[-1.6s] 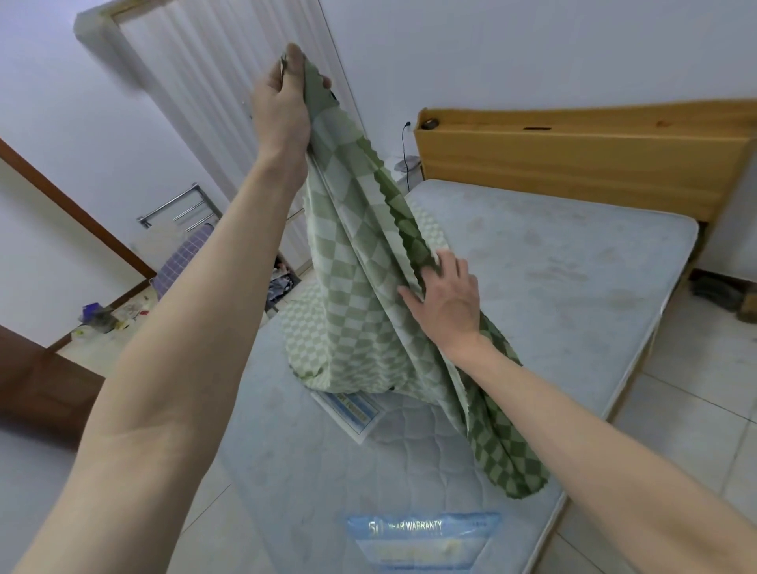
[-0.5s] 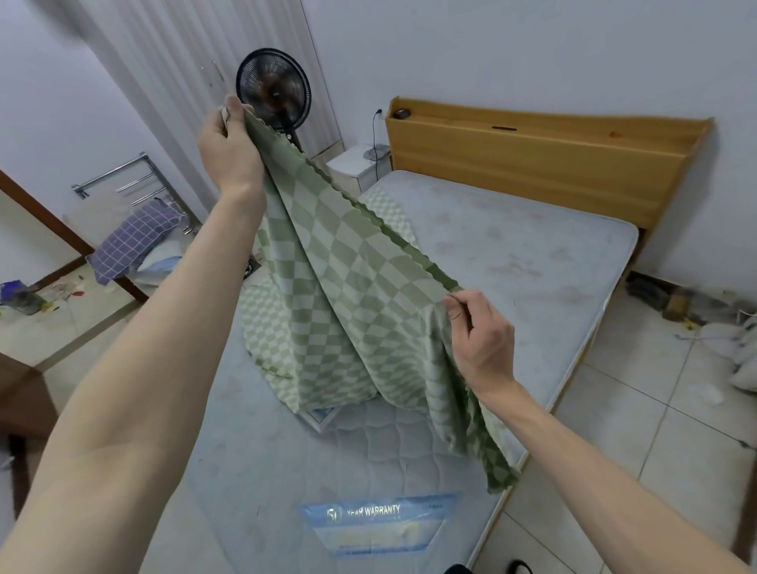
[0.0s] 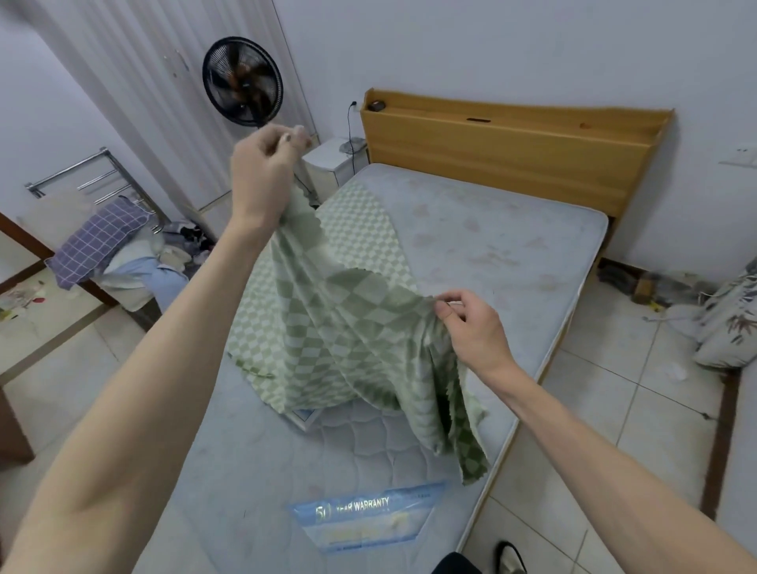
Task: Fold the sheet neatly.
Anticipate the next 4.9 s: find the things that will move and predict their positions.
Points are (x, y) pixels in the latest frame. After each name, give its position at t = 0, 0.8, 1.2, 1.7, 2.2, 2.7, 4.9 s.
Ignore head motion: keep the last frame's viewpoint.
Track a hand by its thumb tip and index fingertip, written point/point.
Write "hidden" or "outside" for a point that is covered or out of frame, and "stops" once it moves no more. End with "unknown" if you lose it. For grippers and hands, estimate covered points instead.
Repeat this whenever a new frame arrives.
green checkered sheet: (349, 320) (346, 316) (359, 314) (333, 276) (311, 262) (308, 257) (475, 419)
left hand: (301, 130)/(305, 151) (421, 299)/(427, 306) (349, 206)/(362, 212) (246, 109)/(257, 116) (206, 64)/(222, 71) (176, 53)/(195, 57) outside
right hand: (437, 300)/(436, 301) (457, 335)/(455, 319) (460, 335)/(463, 340) (425, 296)/(441, 280) (408, 347)/(433, 336) (439, 397)/(432, 398) (743, 391)/(743, 393)

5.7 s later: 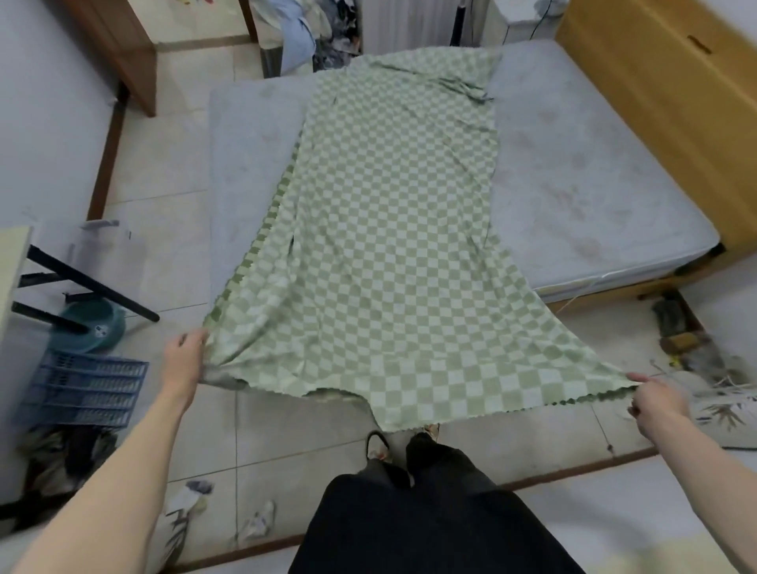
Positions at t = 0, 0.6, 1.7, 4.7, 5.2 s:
green checkered sheet: (390, 249) (399, 242) (409, 175) (453, 260) (499, 204)
left hand: (204, 330)/(208, 334) (306, 268)/(323, 248) (345, 223)/(343, 220) (287, 440)/(279, 440) (246, 297)/(260, 285)
right hand: (651, 405)/(625, 381) (534, 299)/(511, 289) (512, 241)/(495, 239) (677, 384)/(671, 385) (708, 199)/(719, 181)

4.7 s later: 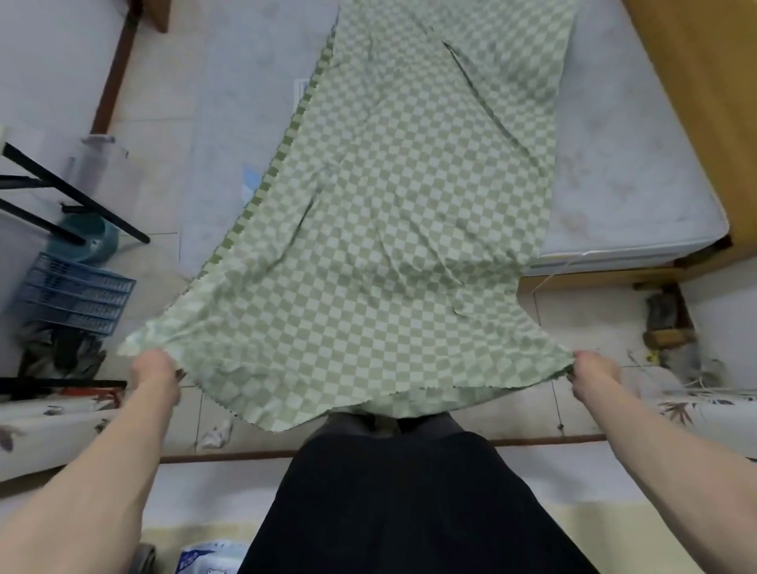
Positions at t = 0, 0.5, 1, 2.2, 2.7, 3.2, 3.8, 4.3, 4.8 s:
green checkered sheet: (396, 207) (409, 137) (402, 212) (421, 99) (430, 103) (438, 106) (419, 156) (408, 186) (401, 229)
left hand: (182, 351)/(179, 351) (108, 195)/(121, 184) (159, 364)/(143, 369) (242, 65)/(246, 76) unknown
right hand: (584, 360)/(583, 362) (605, 145)/(608, 119) (583, 371)/(579, 361) (561, 139)/(564, 147) unknown

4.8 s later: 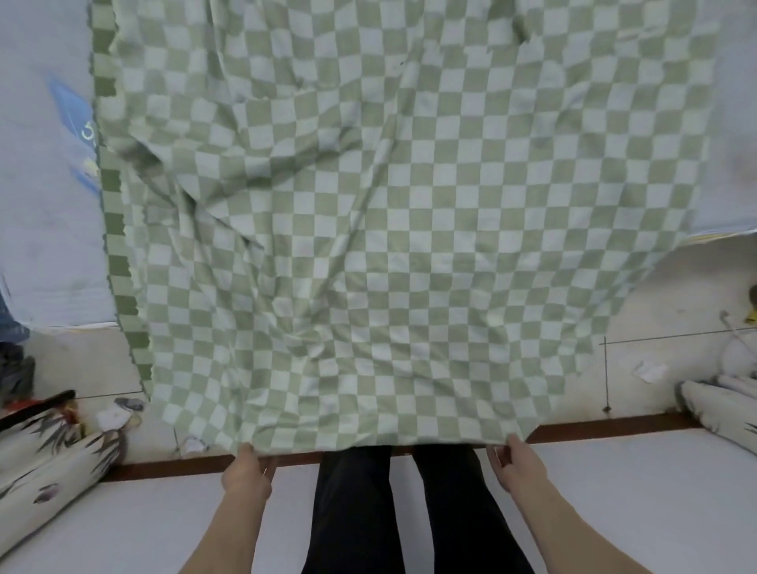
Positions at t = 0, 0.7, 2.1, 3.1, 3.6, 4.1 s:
green checkered sheet: (396, 189) (379, 41) outside outside outside outside
left hand: (257, 444)/(259, 449) (336, 124)/(313, 68) outside outside outside outside
right hand: (500, 438)/(501, 434) (561, 81)/(558, 56) outside outside outside outside

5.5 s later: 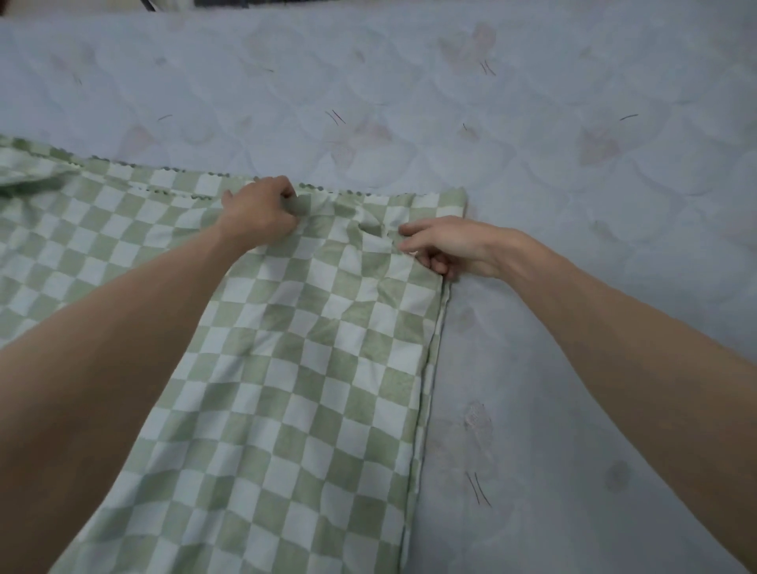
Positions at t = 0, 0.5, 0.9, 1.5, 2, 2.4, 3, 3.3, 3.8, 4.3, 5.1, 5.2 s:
green checkered sheet: (248, 373) (247, 369) (260, 364) (222, 356) (202, 455) (164, 563) (235, 566) (268, 573) outside outside outside outside
left hand: (290, 217)/(290, 198) (294, 217)/(278, 219) (288, 187)/(269, 206) (322, 260)/(304, 229) outside outside outside outside outside outside outside outside
right hand: (403, 250)/(400, 233) (435, 234)/(433, 235) (450, 192)/(455, 200) (451, 191)/(466, 200) (425, 285)/(484, 263) outside outside outside outside outside outside outside

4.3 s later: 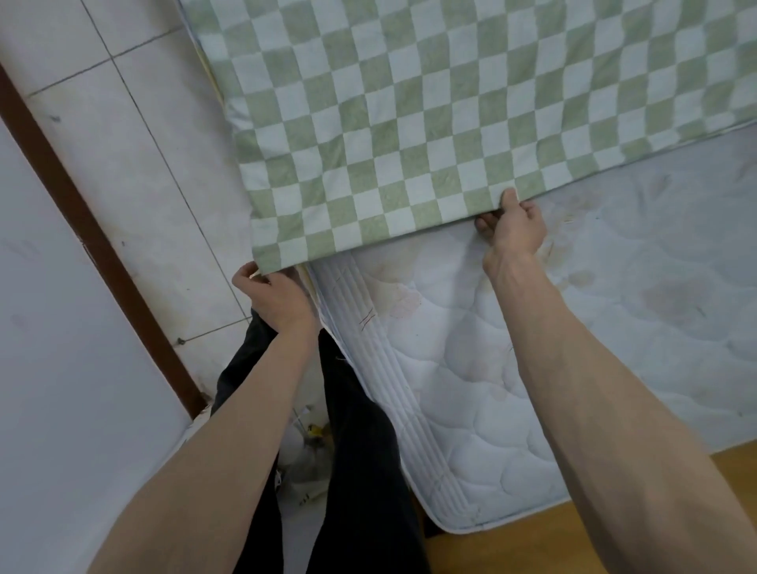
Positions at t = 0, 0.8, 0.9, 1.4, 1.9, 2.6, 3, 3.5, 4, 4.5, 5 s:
green checkered sheet: (455, 89) (471, 47) (480, 26) (491, 49) (490, 61) outside stops
left hand: (263, 273)/(260, 269) (280, 291)/(290, 271) (267, 274)/(279, 265) (315, 322)/(312, 325) (329, 374)/(297, 368) (63, 95)/(74, 100) outside unknown
right hand: (506, 194)/(505, 206) (479, 196)/(481, 195) (484, 189)/(488, 186) (490, 245)/(498, 242) (498, 326)/(497, 336) (245, 159)/(247, 176) outside unknown

